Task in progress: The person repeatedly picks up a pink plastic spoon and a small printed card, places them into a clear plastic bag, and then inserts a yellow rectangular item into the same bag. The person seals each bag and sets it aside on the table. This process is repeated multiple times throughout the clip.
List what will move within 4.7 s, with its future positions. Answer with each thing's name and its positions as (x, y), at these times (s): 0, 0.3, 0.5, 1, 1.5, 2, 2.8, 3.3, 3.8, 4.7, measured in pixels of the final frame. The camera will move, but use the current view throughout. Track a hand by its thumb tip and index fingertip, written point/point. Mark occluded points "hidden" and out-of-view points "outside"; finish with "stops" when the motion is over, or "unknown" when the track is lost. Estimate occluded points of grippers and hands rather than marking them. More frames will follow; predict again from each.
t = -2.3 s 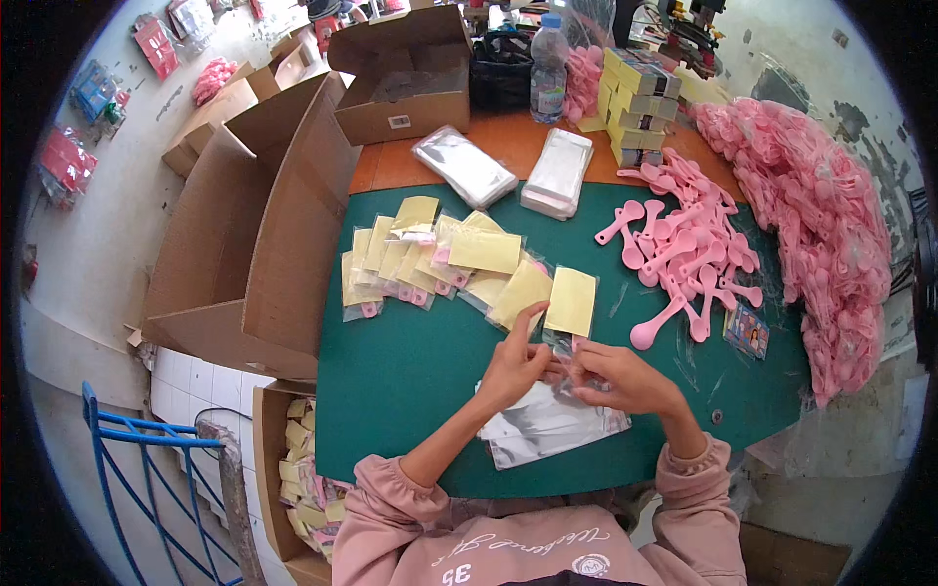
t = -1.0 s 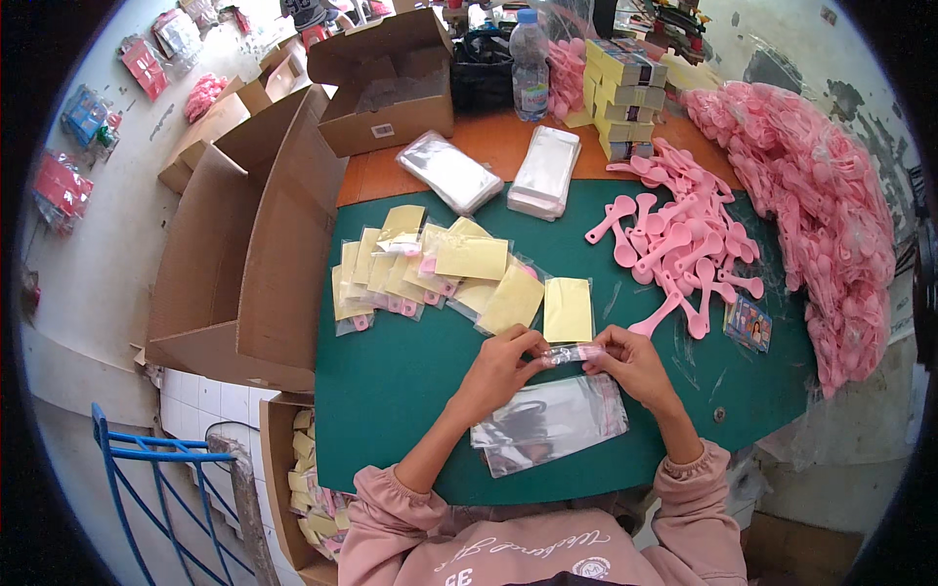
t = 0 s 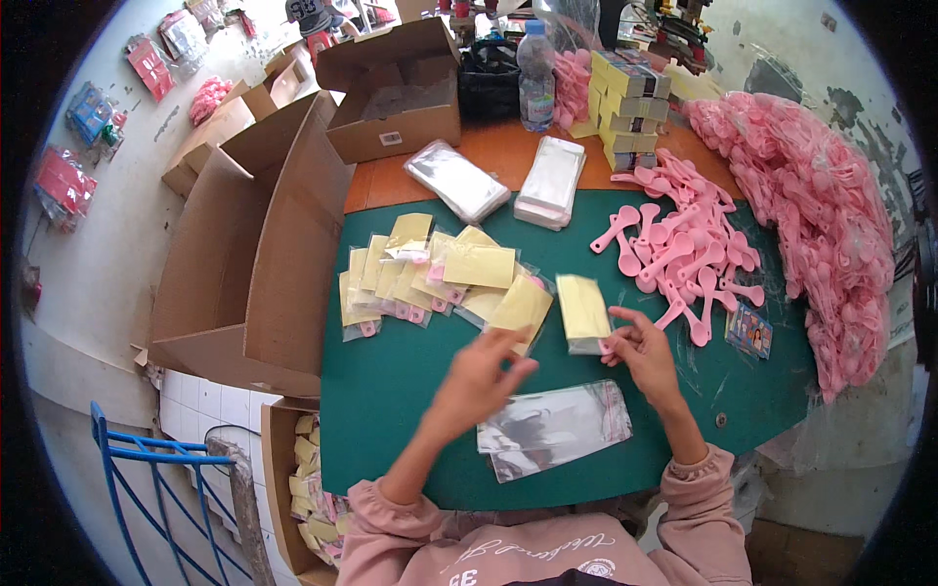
sealed packet with yellow card: (583, 314) (518, 285) (496, 291) hidden hidden hidden hidden hidden hidden hidden
bunch of yellow spoon packets: (440, 277) (440, 277) (437, 277) (446, 301) (387, 403) (287, 521) (330, 481) hidden hidden hidden
pink plastic spoon: (668, 315) (668, 315) (668, 315) (668, 315) (668, 315) (668, 315) (668, 315) (654, 330) (641, 341) (610, 364)
clear plastic bag: hidden hidden hidden hidden hidden hidden hidden hidden (565, 419) (554, 392)
left hand: (521, 359)/(518, 324) (354, 265)/(347, 243) (369, 250)/(371, 230) (448, 292)/(429, 263) (390, 421)/(359, 379) (280, 534)/(261, 514) (399, 486)/(375, 473) (239, 379)/(236, 371) (572, 404)/(581, 373) (560, 386)/(562, 368)
right hand: (611, 338)/(611, 313) (546, 317)/(571, 275) (489, 281)/(524, 243) (458, 286)/(467, 251) (403, 401)/(401, 354) (283, 518)/(275, 489) (472, 519)/(466, 505) (670, 333)/(659, 320) (673, 242)/(672, 230) (636, 337)/(646, 319)

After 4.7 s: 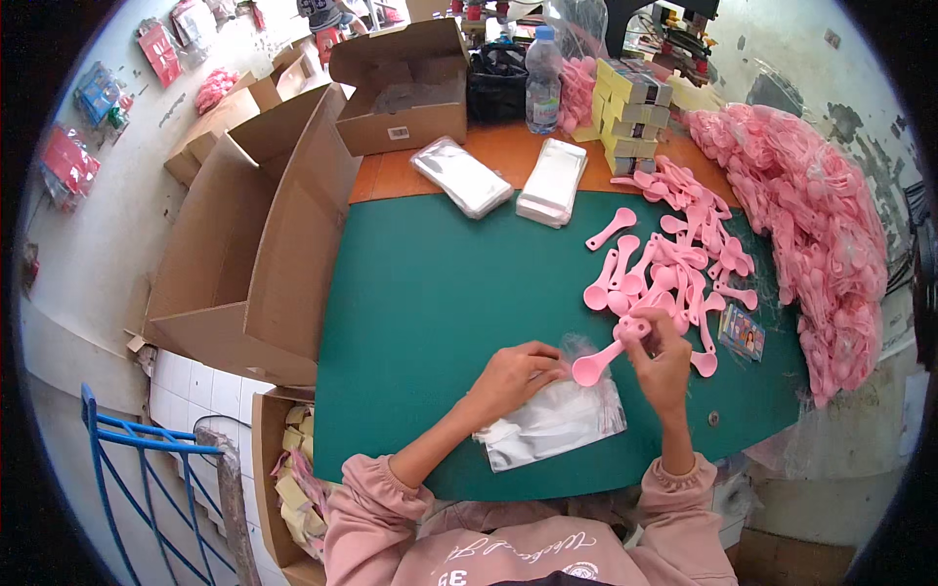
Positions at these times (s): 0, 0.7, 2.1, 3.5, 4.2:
pink plastic spoon: (605, 356) (616, 331) (511, 364) (539, 386) (514, 330)
clear plastic bag: (550, 384) (534, 372) (534, 329) (554, 371) (524, 322)
printed card with yellow back: hidden (739, 331) (742, 329) (589, 371) (535, 316)
left hand: (556, 378)/(558, 360) (544, 352)/(546, 343) (533, 311)/(556, 319) (568, 357)/(577, 316) (491, 319)/(493, 297)
right hand: (630, 331)/(641, 314) (653, 321)/(658, 309) (758, 324)/(770, 321) (591, 372)/(589, 347) (591, 311)/(579, 313)

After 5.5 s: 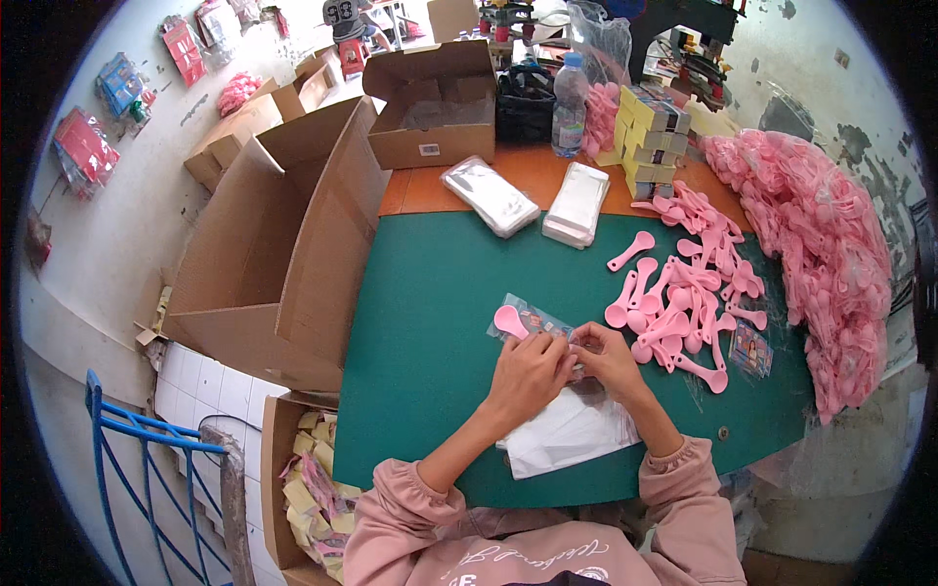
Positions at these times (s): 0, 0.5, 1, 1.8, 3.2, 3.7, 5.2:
pink plastic spoon: (517, 328) (546, 357) (556, 299) hidden (545, 335) (549, 339) (455, 315)
clear plastic bag: (533, 331) (551, 351) (559, 296) (538, 308) (530, 315) (529, 310) (482, 292)
printed card with yellow back: (542, 327) (556, 345) (562, 292) (540, 298) (528, 300) (529, 306) (485, 290)
left hand: (573, 358)/(557, 352) (539, 331)/(525, 314) (507, 325)/(494, 298) (527, 355)/(511, 302) (507, 351)/(521, 338) (525, 355)/(520, 345) (565, 365)/(565, 346)
right hand: (567, 349)/(568, 341) (565, 348)/(568, 343) (583, 313)/(582, 298) (529, 364)/(534, 348) (557, 350)/(560, 338) (554, 340)/(558, 341) (621, 301)/(629, 293)

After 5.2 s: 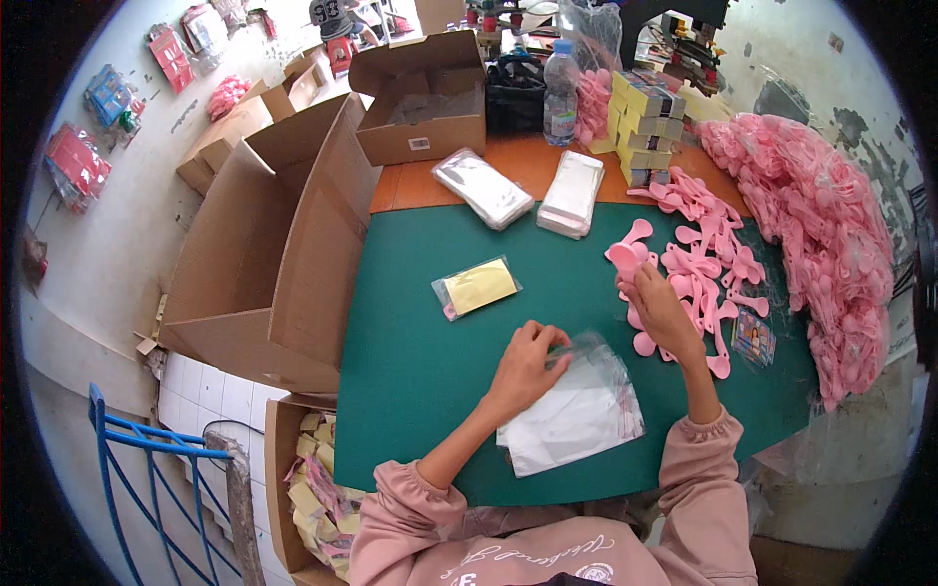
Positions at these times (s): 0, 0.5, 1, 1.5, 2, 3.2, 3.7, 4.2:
pink plastic spoon: (627, 264) (615, 328) (601, 318) (597, 320) (569, 340) (505, 346) (519, 357) (503, 357)
clear plastic bag: (572, 366) (563, 373) (559, 367) (553, 364) (559, 346) (512, 316) (539, 330) (519, 335)
printed card with yellow back: hidden hidden hidden hidden (753, 339) (749, 338) (739, 287) (571, 314)
left hand: (563, 359)/(563, 340) (556, 357)/(550, 348) (555, 346)/(548, 338) (561, 357)/(566, 334) (552, 340)/(566, 344) (493, 296)/(511, 307) (537, 310)/(554, 314) (520, 313)/(526, 313)
right hand: (619, 291)/(626, 283) (623, 332)/(625, 326) (626, 313)/(633, 294) (622, 298)/(644, 285) (597, 305)/(606, 304) (759, 340)/(773, 337) (757, 288)/(761, 278) (595, 309)/(598, 298)

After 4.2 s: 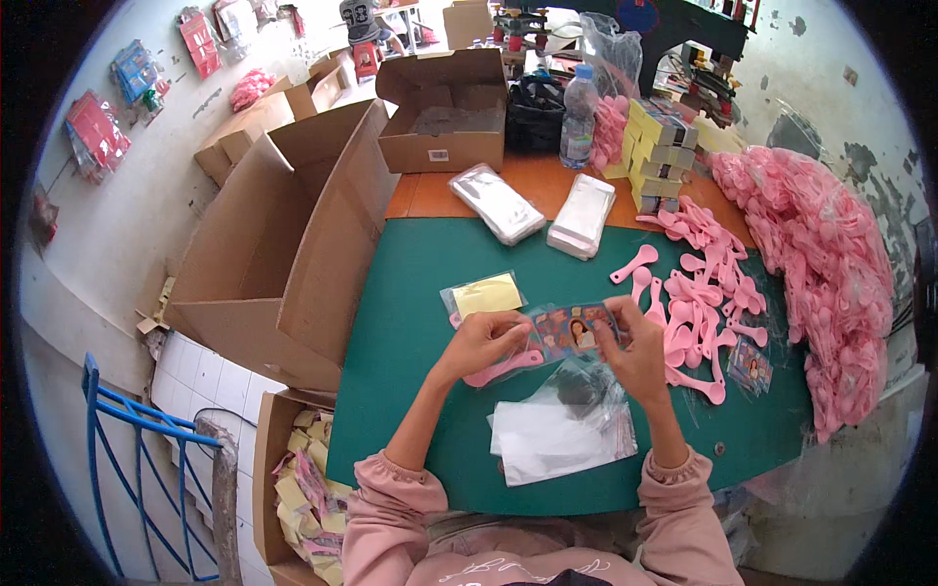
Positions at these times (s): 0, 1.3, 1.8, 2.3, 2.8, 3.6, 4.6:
pink plastic spoon: (503, 368) (513, 354) (523, 326) (548, 354) (549, 359) hidden hidden
clear plastic bag: (520, 347) (524, 339) (528, 317) (528, 339) (534, 335) stops
printed card with yellow back: (573, 330) (524, 333) (524, 310) (524, 321) (533, 320) stops
left hand: (523, 326)/(529, 327) (492, 347)/(495, 313) (485, 318)/(476, 291) (515, 342)/(531, 338) (524, 358)/(518, 331) (519, 371)/(526, 340) (522, 381)/(540, 361)
right hand: (597, 327)/(600, 316) (547, 332)/(552, 327) (547, 315)/(560, 318) (549, 335)/(551, 309) (560, 335)/(568, 317) (530, 399)/(535, 387) (534, 413)/(535, 395)

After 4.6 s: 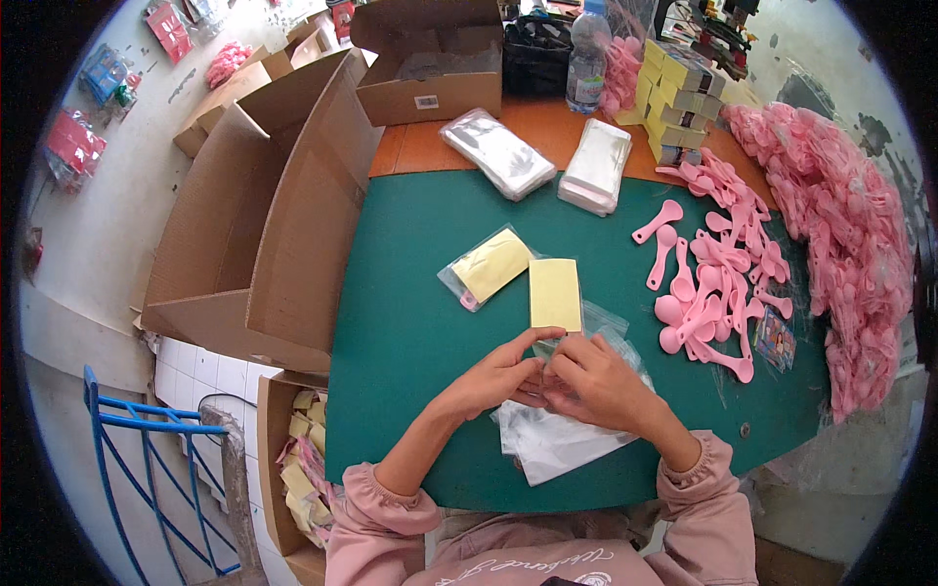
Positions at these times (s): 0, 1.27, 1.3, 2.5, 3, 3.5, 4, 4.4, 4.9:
pink plastic spoon: hidden (583, 333) (582, 333) hidden (520, 328) hidden hidden hidden hidden
clear plastic bag: (555, 305) (560, 300) (559, 300) (516, 285) stops
printed card with yellow back: (555, 296) (560, 295) (559, 295) (516, 280) stops
pink plastic spoon: (661, 255) (661, 255) (661, 255) (661, 255) (654, 237) (624, 281) (620, 311) (629, 300) (606, 325)
clear plastic bag: hidden hidden hidden (581, 342) (581, 361) (566, 324) (567, 363) (567, 364) (567, 355)
pink plastic spoon: (658, 221) (658, 221) (658, 221) (658, 221) (647, 206) stops
left hand: (540, 360)/(559, 335) (548, 341)/(543, 331) (545, 340)/(540, 331) (535, 333)/(524, 299) (576, 355)/(587, 333) (571, 328)/(575, 320) (577, 344)/(577, 328) (575, 355)/(579, 330) (574, 347)/(575, 327)
right hand: (554, 396)/(557, 377) (587, 336)/(591, 331) (585, 333)/(589, 330) (669, 271)/(682, 255) (658, 266)/(665, 248) (660, 270)/(656, 263) (652, 280)/(648, 271) (665, 274)/(660, 262) (631, 294)/(628, 275)

